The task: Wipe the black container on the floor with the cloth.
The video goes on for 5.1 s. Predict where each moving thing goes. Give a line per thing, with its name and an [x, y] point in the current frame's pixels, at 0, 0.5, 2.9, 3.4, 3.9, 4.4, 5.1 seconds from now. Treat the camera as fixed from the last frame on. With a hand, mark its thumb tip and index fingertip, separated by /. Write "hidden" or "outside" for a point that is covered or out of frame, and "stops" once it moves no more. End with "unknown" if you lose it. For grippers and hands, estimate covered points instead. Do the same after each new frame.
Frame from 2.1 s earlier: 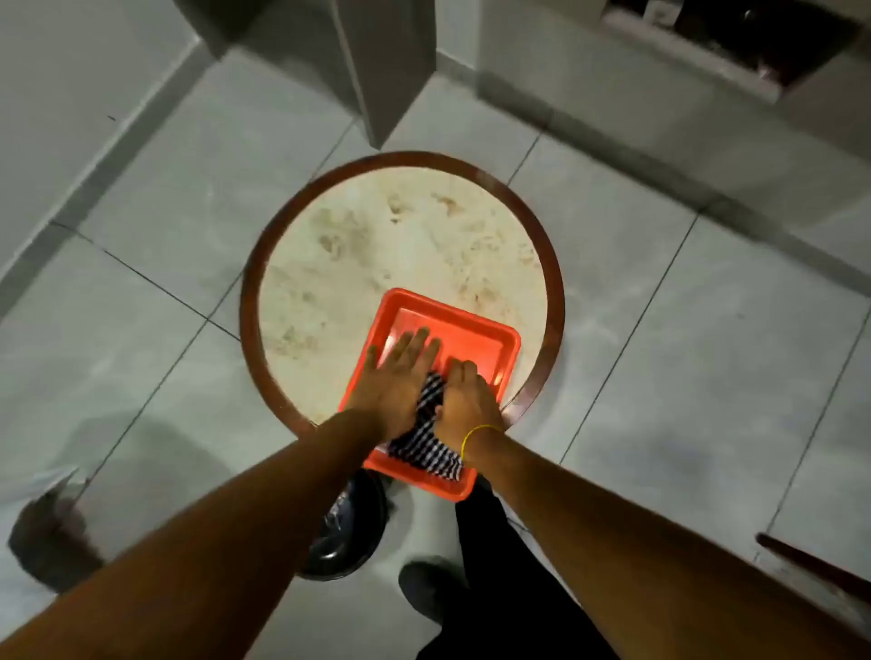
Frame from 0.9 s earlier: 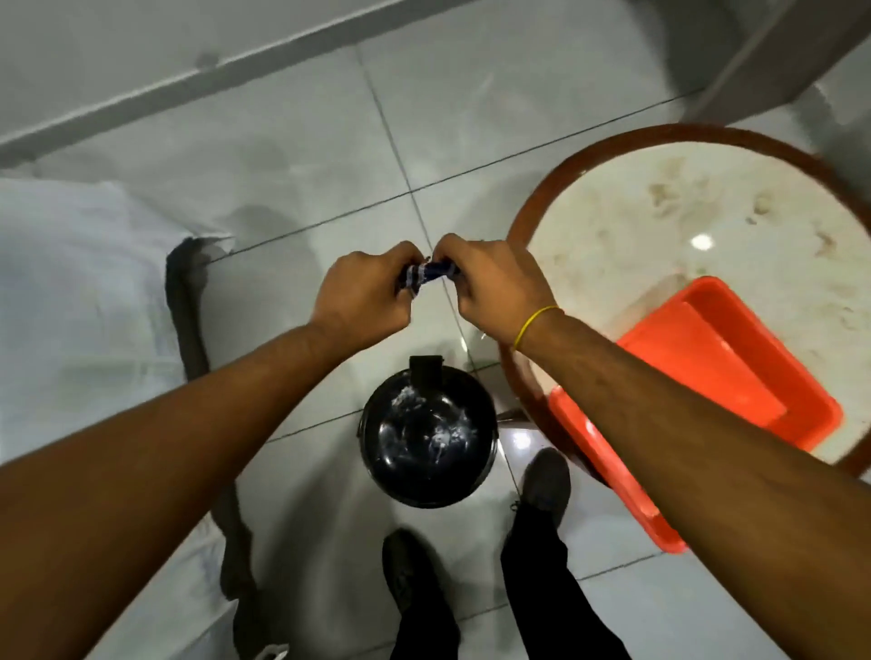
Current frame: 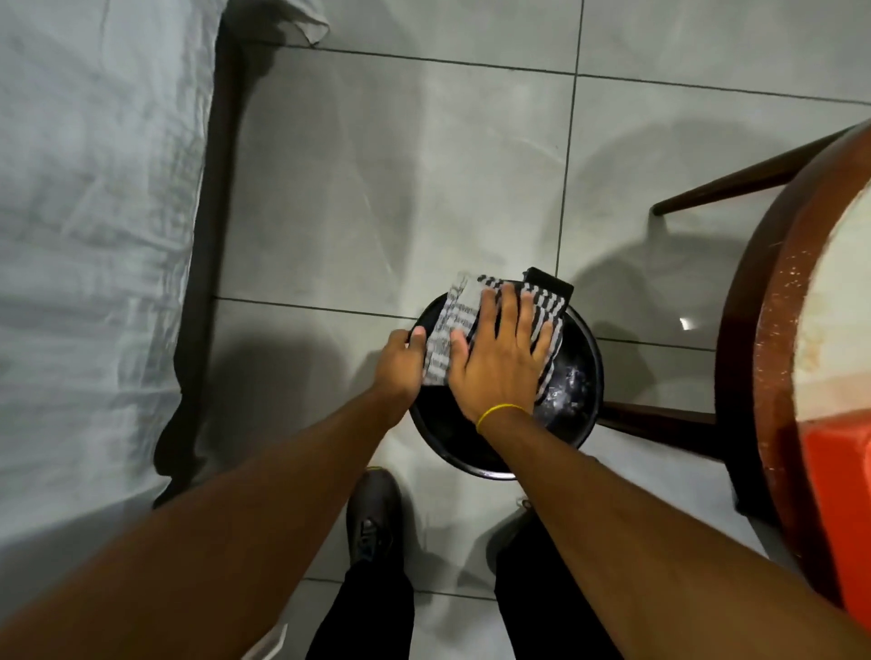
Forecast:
black and white checked cloth: [490, 333] [478, 334] [525, 435] [529, 427] [539, 369] [498, 417] [541, 454]
left hand: [417, 327]/[424, 344] [415, 345]/[426, 346] [399, 346]/[411, 372] [414, 339]/[413, 372] [412, 335]/[411, 368] [417, 337]/[417, 373] [414, 335]/[418, 370]
right hand: [460, 329]/[495, 290] [450, 331]/[481, 291] [518, 420]/[574, 469] [528, 397]/[591, 391] [516, 319]/[569, 295] [448, 444]/[453, 378] [508, 493]/[489, 429]

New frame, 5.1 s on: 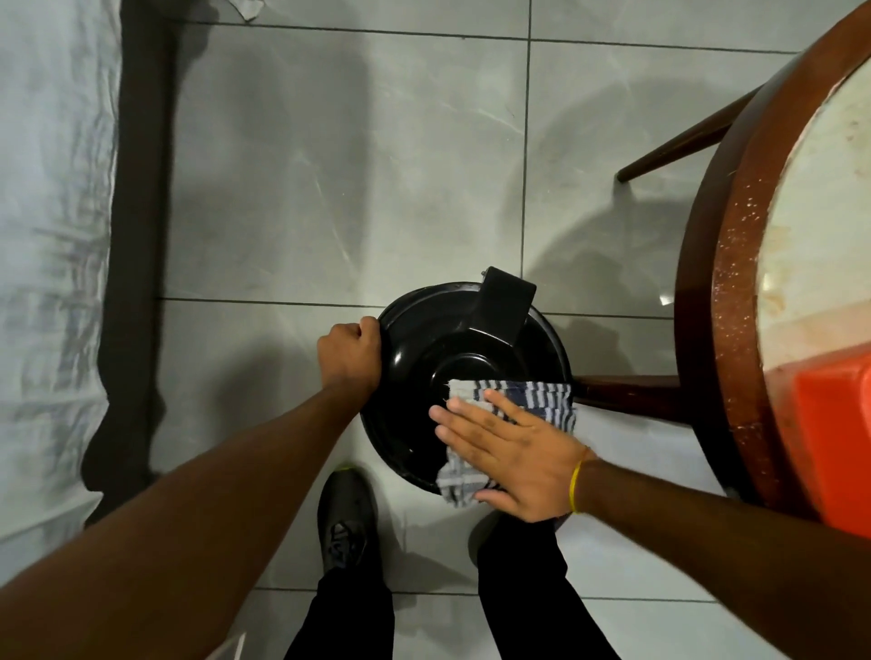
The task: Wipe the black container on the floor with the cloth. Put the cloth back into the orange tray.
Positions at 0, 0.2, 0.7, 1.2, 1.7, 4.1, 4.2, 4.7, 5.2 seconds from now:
black and white checked cloth: [504, 435] [515, 430] [477, 439] [456, 388] [515, 388] [432, 440] [439, 453] [461, 484] hidden
left hand: [361, 318]/[367, 356] [359, 318]/[367, 353] [357, 320]/[366, 355] [356, 323]/[360, 356] [357, 331]/[358, 359] [354, 324]/[364, 348] [361, 319]/[359, 314] [447, 459]/[456, 445] unknown
right hand: [471, 481]/[445, 413] [485, 476]/[476, 402] [424, 481]/[425, 403] [387, 371]/[453, 316] [541, 341]/[586, 359] [429, 431]/[501, 496] [450, 461]/[516, 481] [476, 490]/[481, 466] unknown

